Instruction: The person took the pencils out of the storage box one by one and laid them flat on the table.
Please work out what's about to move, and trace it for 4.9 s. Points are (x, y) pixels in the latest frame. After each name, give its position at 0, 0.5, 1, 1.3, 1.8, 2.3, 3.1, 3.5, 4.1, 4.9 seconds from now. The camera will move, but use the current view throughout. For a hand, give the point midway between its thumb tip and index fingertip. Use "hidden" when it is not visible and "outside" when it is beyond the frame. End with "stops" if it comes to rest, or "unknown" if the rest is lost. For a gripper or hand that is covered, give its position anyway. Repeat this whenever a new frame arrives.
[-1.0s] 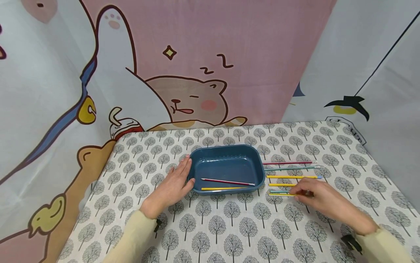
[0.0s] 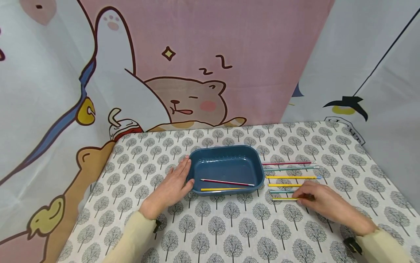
right hand: (301, 201) (299, 202) (299, 203) (299, 202) (292, 191) (258, 180) (222, 174) (218, 176) (219, 180) (220, 182)

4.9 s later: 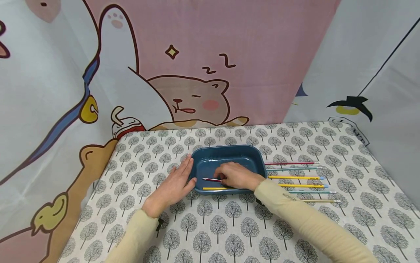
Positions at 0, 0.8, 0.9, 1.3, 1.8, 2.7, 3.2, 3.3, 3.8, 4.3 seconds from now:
red striped pencil: (230, 181) (233, 174) (233, 172) (234, 166) (242, 166) (267, 174) (279, 180) (281, 181) (289, 189) (301, 196)
right hand: (222, 181) (226, 174) (225, 172) (226, 167) (236, 167) (262, 175) (274, 180) (276, 182) (285, 189) (293, 197)

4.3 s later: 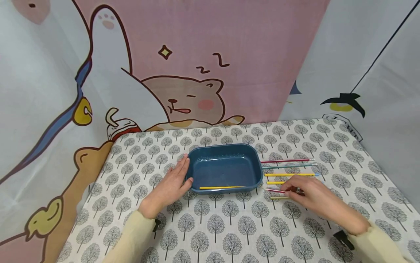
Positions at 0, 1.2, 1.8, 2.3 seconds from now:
red striped pencil: (296, 194) (304, 202) stops
right hand: (289, 194) (295, 205) stops

